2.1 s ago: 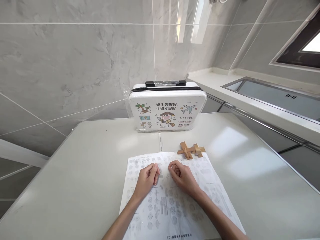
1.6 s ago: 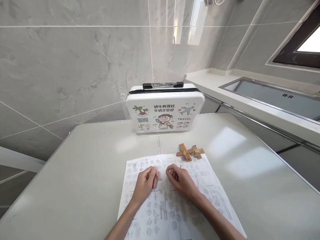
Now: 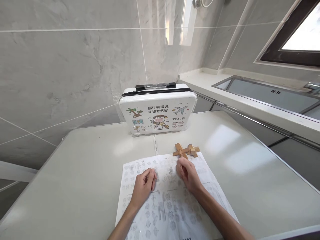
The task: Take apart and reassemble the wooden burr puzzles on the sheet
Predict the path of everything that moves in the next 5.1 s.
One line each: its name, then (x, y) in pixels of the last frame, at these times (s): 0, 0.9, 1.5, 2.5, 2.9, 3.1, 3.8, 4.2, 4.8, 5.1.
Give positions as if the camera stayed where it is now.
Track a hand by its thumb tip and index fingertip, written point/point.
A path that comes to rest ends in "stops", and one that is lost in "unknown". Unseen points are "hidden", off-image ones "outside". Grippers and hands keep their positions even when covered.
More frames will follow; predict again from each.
small light wooden notched puzzle block: (193, 151) (193, 151) (196, 149) (167, 171) (163, 178) (160, 177) (158, 171) (159, 170) (155, 167) (155, 169)
left hand: (155, 169)/(156, 182) (156, 169)/(156, 182) (155, 170)/(156, 183) (155, 174)/(158, 166) (161, 184)/(163, 167) (158, 185)/(160, 166) (162, 179)/(153, 163) (163, 180)/(155, 164) (156, 174)/(152, 162) (158, 174)/(155, 164)
right hand: (180, 158)/(183, 170) (196, 151)/(192, 155) (196, 150)/(194, 150) (165, 182)/(171, 190) (161, 187)/(169, 192) (162, 184)/(169, 194) (164, 173)/(163, 171) (165, 171)/(164, 167) stops

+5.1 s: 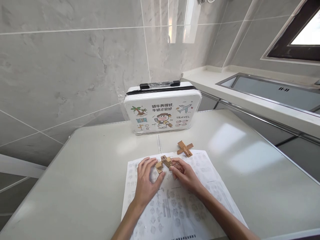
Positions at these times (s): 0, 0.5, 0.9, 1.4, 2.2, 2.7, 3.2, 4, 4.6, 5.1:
small light wooden notched puzzle block: (158, 166) (154, 159) (147, 161) (151, 167) (153, 171) (150, 171) (133, 165) stops
small light wooden notched puzzle block: (163, 159) (158, 167) (158, 167) (158, 167) (158, 168) (153, 168) (136, 163) stops
small light wooden notched puzzle block: (169, 163) (165, 166) (166, 162) (167, 164) (162, 167) (157, 166) (138, 160) stops
flat brown wooden slat with side notch: (185, 149) (185, 149) (185, 149) (185, 149) (185, 149) (185, 149) (185, 149) (185, 149) (183, 149) (166, 174)
left hand: (162, 172)/(159, 162) (153, 165)/(151, 167) (147, 165)/(144, 172) (153, 174)/(149, 175) (161, 174)/(157, 158) (159, 172)/(155, 158) (141, 163)/(135, 154) (156, 172)/(159, 169) (160, 175)/(164, 176) (169, 190)/(159, 160)
right hand: (170, 166)/(169, 164) (168, 170)/(167, 167) (172, 169)/(172, 168) (172, 170)/(175, 171) (167, 172)/(166, 170) (169, 171)/(165, 171) (171, 170)/(166, 172) (176, 158)/(173, 162) (183, 154)/(183, 160) (170, 176)/(181, 186)

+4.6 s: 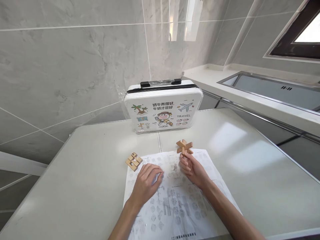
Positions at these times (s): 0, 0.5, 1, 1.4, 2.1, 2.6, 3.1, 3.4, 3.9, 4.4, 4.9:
flat brown wooden slat with side notch: (184, 147) (167, 172) (165, 177) (164, 174) (168, 169) (172, 157) (170, 162) (170, 164) (170, 165) (169, 169) (170, 177)
flat brown wooden slat with center slot: hidden (166, 172) (165, 178) (162, 175) (163, 165) (170, 156) (168, 161) (168, 163) (168, 164) (166, 169) (166, 178)
flat brown wooden slat with side notch: hidden hidden (165, 175) (162, 171) (161, 174) (154, 167) (158, 168) (159, 169) (157, 170) (154, 176) (154, 176)
left hand: (160, 174)/(164, 174) (169, 188)/(159, 158) (172, 202)/(165, 164) (169, 192)/(161, 161) (167, 182)/(165, 176) (158, 166)/(159, 169) (162, 169)/(158, 167) (161, 169)/(159, 167) (159, 169)/(158, 167) (167, 182)/(160, 159) (173, 196)/(161, 159)
right hand: (183, 152)/(183, 158) (171, 174)/(181, 185) (171, 176)/(182, 186) (171, 171)/(180, 183) (173, 166)/(181, 180) (179, 157)/(185, 172) (178, 161)/(185, 176) (178, 163)/(185, 176) (177, 164)/(185, 177) (176, 168)/(184, 179) (174, 174)/(185, 183)

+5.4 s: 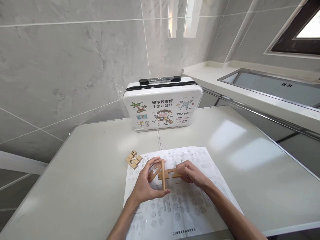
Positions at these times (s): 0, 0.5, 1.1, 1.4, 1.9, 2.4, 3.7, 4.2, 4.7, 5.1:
flat brown wooden slat with side notch: (170, 173) (174, 170) (174, 172) (175, 168) (174, 152) (173, 153) (159, 169) (153, 163) (149, 165) (149, 165)
flat brown wooden slat with center slot: (163, 175) (162, 173) (161, 174) (159, 171) (164, 177) (164, 178) (155, 172) (149, 167) (144, 163) (144, 163)
left hand: (170, 191)/(160, 158) (167, 187)/(158, 157) (167, 190)/(160, 158) (166, 183)/(156, 156) (170, 190)/(168, 162) (170, 191)/(174, 173) (163, 172)/(162, 158) (155, 166)/(156, 156) (163, 179)/(164, 182) (164, 182)/(165, 189)
right hand: (176, 169)/(187, 177) (179, 165)/(190, 174) (179, 167)/(190, 176) (181, 162)/(191, 171) (179, 155)/(182, 168) (179, 155)/(183, 168) (168, 174)/(166, 175) (171, 171)/(164, 170) (172, 170)/(166, 172) (173, 171)/(167, 172)

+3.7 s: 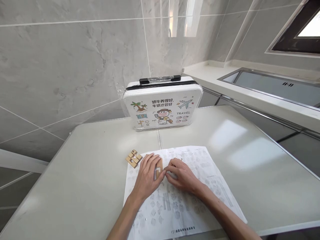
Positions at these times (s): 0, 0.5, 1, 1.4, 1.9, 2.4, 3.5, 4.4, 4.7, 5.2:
flat brown wooden slat with side notch: (159, 168) (153, 162) (149, 163) stops
flat brown wooden slat with center slot: (154, 171) (149, 166) (144, 162) stops
left hand: (163, 171)/(162, 157) (154, 165)/(156, 156) (163, 178)/(164, 181) (164, 181)/(164, 188) (163, 181)/(164, 187) (163, 181)/(164, 187) (163, 181)/(164, 187) (164, 181)/(164, 187) (162, 176)/(162, 184) (139, 155)/(131, 150)

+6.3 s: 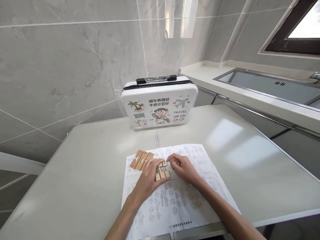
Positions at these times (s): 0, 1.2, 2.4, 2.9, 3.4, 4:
small light wooden notched puzzle block: (158, 175) (160, 174) (160, 169) (160, 168) (159, 168) (151, 161)
small light wooden notched puzzle block: (166, 170) (170, 172) (167, 165) (164, 165) (164, 165) (149, 156)
left hand: (168, 177)/(163, 160) (169, 185)/(163, 162) (171, 178)/(162, 160) (171, 180)/(164, 161) (170, 180)/(164, 161) (158, 163)/(148, 151)
right hand: (172, 160)/(168, 163) (170, 171)/(166, 167) (166, 164)/(168, 164) (166, 161)/(168, 165) (166, 162)/(168, 167) (161, 189)/(160, 164)

